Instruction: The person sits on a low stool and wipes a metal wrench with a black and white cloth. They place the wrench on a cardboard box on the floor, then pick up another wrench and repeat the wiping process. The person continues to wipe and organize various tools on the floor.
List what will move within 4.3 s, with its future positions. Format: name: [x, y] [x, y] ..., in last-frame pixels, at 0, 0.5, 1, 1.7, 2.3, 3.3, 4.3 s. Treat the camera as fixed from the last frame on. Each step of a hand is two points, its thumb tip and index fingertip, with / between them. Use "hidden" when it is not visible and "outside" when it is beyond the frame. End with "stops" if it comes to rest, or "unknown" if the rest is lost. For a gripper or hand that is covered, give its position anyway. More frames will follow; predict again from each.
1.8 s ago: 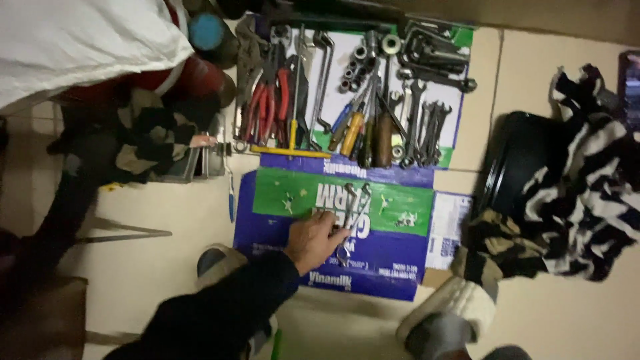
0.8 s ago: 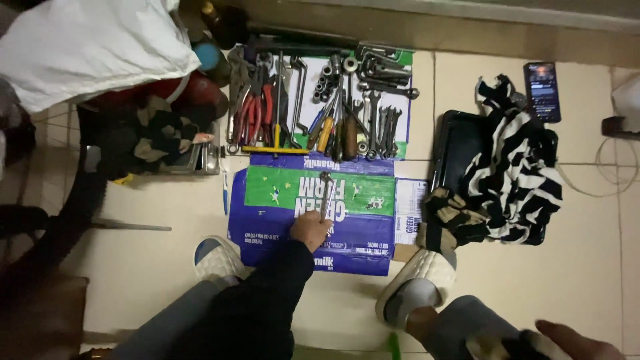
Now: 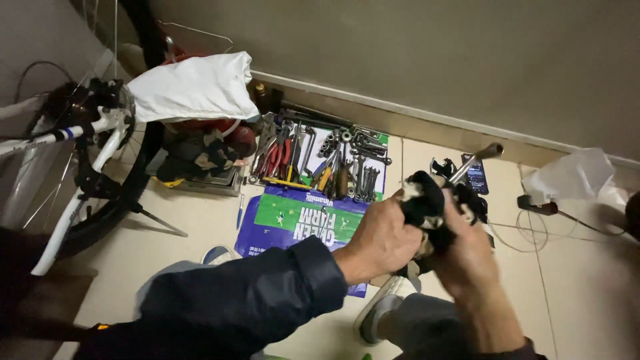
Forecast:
silver offset ring wrench: [450, 182] [425, 224] [425, 220] [423, 194] [410, 206] [415, 215] [382, 206]
black and white striped rag: [432, 208] [445, 208] [457, 197] [425, 205] [466, 188] [458, 188] [388, 227]
left hand: [417, 239]/[421, 230] [416, 241]/[415, 243] [420, 235]/[417, 238] [392, 214]/[392, 212] [391, 225]/[390, 234] [406, 241]/[400, 260] [389, 193]/[385, 196]
right hand: [446, 197]/[425, 189] [464, 197]/[449, 194] [470, 192]/[460, 188] [414, 203]/[419, 193] [468, 176]/[480, 173] [456, 176]/[451, 164] [366, 232]/[372, 217]

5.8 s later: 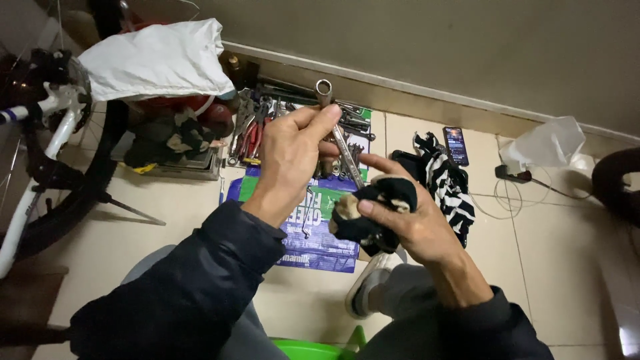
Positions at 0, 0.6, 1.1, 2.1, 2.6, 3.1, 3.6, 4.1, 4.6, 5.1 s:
silver offset ring wrench: [342, 148] [328, 109] [369, 133] [407, 153] [400, 150] [360, 134] [349, 132] [297, 103] [308, 112] [336, 140]
black and white striped rag: [374, 213] [411, 186] [369, 189] [396, 186] [385, 195] [405, 183] [385, 188] [380, 179] [397, 203] [404, 214]
left hand: [334, 110]/[335, 121] [335, 126]/[348, 144] [352, 135]/[360, 172] [373, 153]/[378, 203] [361, 144]/[373, 207] [377, 172]/[357, 177] [380, 177]/[355, 175] [330, 140]/[314, 147] [364, 153]/[326, 151] [350, 183]/[343, 174]
right hand: [358, 208]/[359, 177] [395, 164]/[408, 141] [385, 208]/[374, 142] [382, 169]/[396, 149] [373, 186]/[375, 169] [460, 147]/[444, 136] [439, 158]/[393, 141] [428, 186]/[420, 170] [453, 179]/[437, 163] [460, 188]/[443, 175]

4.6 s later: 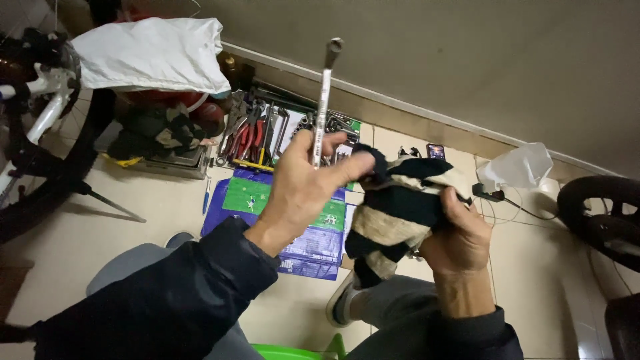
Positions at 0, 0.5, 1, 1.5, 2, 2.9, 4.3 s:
silver offset ring wrench: [322, 115] [341, 144] [322, 116] [347, 133] [373, 155] [410, 177] [394, 162]
black and white striped rag: [398, 210] [401, 222] [375, 215] [408, 203] [422, 201] [418, 197] [381, 193]
left hand: [375, 159]/[334, 154] [352, 188]/[345, 178] [342, 152]/[333, 142] [366, 191]/[343, 176] [377, 185]/[367, 196] [386, 200]/[374, 221] [366, 188]/[369, 209]
right hand: [450, 191]/[436, 175] [454, 200]/[440, 187] [410, 220]/[408, 195] [424, 201]/[414, 180] [408, 187]/[392, 166] [426, 177]/[417, 175] [377, 196]/[374, 199]

